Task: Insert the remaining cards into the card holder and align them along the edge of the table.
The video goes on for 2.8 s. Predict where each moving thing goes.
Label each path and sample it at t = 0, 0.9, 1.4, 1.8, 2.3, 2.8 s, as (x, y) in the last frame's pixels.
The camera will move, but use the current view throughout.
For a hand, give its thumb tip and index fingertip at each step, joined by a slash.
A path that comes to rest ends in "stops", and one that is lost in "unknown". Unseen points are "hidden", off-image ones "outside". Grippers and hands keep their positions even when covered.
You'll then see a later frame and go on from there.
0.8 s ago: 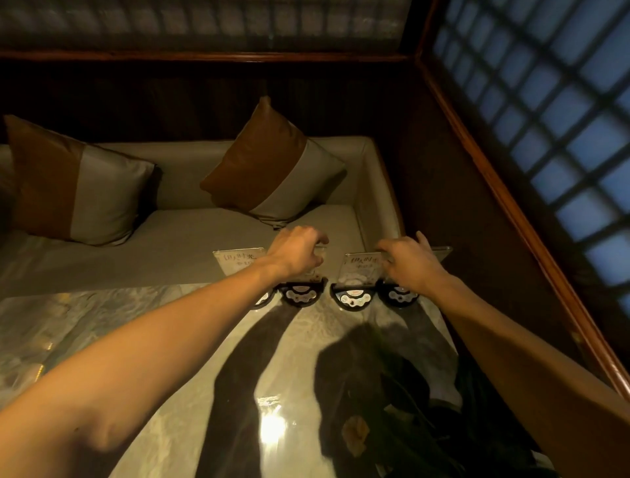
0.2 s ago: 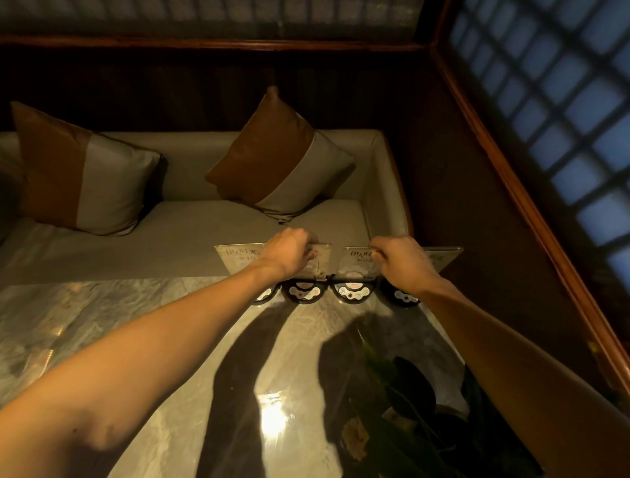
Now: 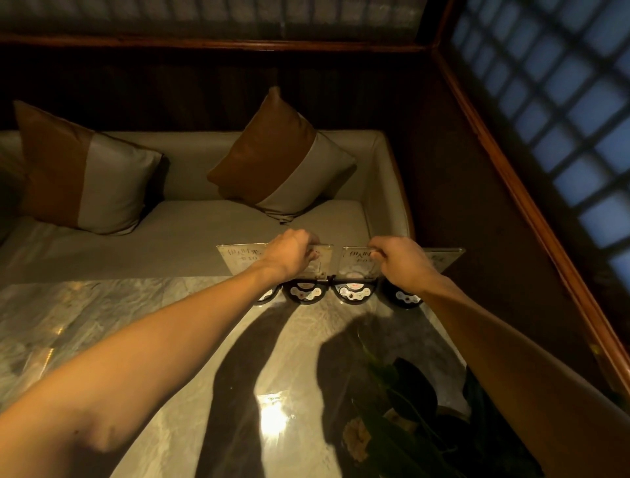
left hand: (316, 253)/(317, 250) (360, 258)/(360, 243) (365, 251)/(364, 248) (364, 250)/(364, 246) (365, 250)/(367, 244) (366, 254)/(364, 240)
right hand: (373, 252)/(367, 252) (431, 264)/(424, 239) (433, 255)/(427, 254) (425, 253)/(420, 252) (428, 254)/(423, 251) (427, 262)/(425, 242)

